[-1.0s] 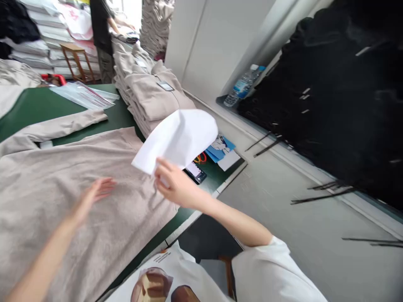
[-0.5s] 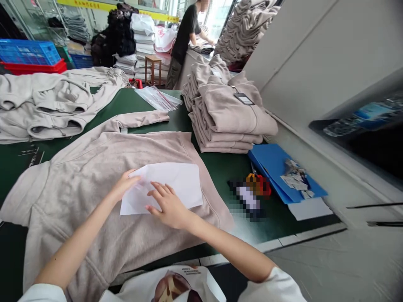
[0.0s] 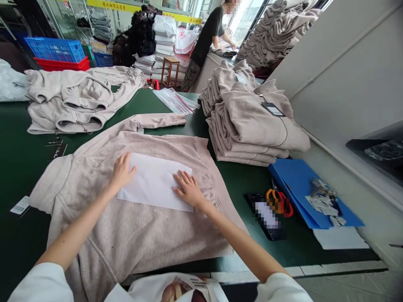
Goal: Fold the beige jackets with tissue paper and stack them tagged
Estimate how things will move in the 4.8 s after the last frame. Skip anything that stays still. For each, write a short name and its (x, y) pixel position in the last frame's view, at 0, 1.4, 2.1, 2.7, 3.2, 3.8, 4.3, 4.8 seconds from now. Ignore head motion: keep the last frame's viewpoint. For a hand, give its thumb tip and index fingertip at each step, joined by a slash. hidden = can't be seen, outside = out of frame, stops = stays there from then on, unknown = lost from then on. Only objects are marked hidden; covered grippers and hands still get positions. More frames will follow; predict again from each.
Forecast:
beige jacket: (139, 206) (179, 181) (187, 179) (187, 179) (187, 179) (187, 179) (137, 194) (143, 191)
small white desiccant packet: hidden hidden hidden (323, 199) (309, 186) (163, 173) stops
left hand: (136, 166)/(133, 155) (154, 181)/(150, 165) (164, 175)/(159, 162) (167, 176)/(162, 163) (167, 177)/(163, 164) (167, 181)/(157, 163) (168, 182)/(163, 169) (168, 183)/(164, 169)
right hand: (174, 188)/(174, 175) (234, 165)/(230, 157) (338, 215)/(345, 214) (331, 206)/(327, 203) (315, 189)/(308, 188) (167, 174)/(167, 175) (196, 145)/(194, 138) (196, 137)/(196, 137)

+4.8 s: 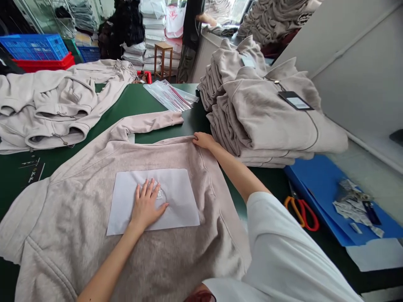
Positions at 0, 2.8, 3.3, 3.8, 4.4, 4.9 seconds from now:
beige jacket: (135, 218) (199, 243) hidden outside outside (131, 301)
right hand: (195, 139)/(195, 139) (191, 194)/(187, 187) (207, 173)/(201, 167) (209, 202)/(204, 192) (208, 199)/(204, 190) (210, 191)/(209, 187)

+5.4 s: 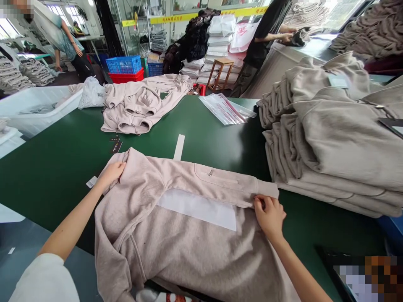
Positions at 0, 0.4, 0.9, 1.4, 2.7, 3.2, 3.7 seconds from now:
beige jacket: (183, 222) (183, 222) (185, 221) (188, 223) (191, 225) (185, 223) (168, 209)
right hand: (257, 200)/(256, 198) (266, 201)/(269, 198) (267, 205)/(267, 200) (267, 205)/(267, 201) (267, 206)/(271, 201) (270, 203)/(270, 198) (277, 201)/(273, 199)

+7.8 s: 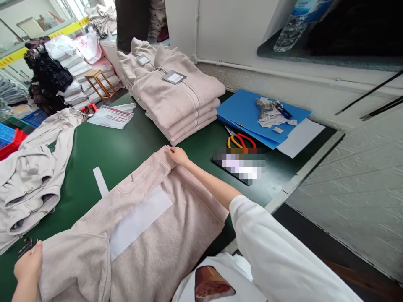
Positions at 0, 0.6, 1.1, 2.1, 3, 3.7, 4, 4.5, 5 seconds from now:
beige jacket: (129, 239) (123, 248) (125, 240) (131, 241) (149, 247) (148, 229) (141, 235) (140, 241) (126, 275)
right hand: (166, 148)/(169, 154) (169, 151)/(172, 154) (179, 169)/(176, 169) (166, 156)/(172, 159) (151, 174)/(150, 167) (145, 169)/(144, 162) (137, 185)/(133, 176) outside outside

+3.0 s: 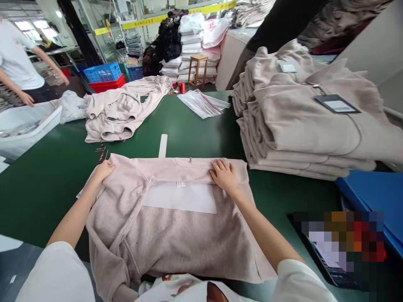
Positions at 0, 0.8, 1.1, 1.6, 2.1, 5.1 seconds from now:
beige jacket: (173, 218) (177, 206) (173, 206) (178, 206) (170, 222) (160, 204)
left hand: (115, 165)/(109, 164) (113, 202)/(103, 194) (109, 225)/(101, 220) unknown
right hand: (212, 169)/(213, 163) (207, 161)/(208, 154) (194, 168)/(194, 158) outside/(134, 283) (164, 261)/(162, 255) (231, 141)/(230, 149)

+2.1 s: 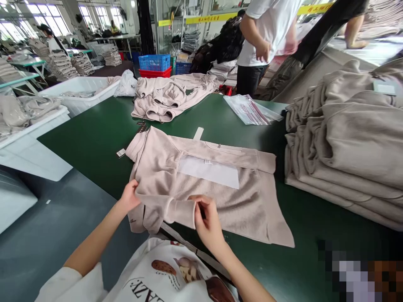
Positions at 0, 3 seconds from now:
beige jacket: (201, 185) (182, 181)
right hand: (195, 204)/(194, 199) (278, 145)/(273, 153)

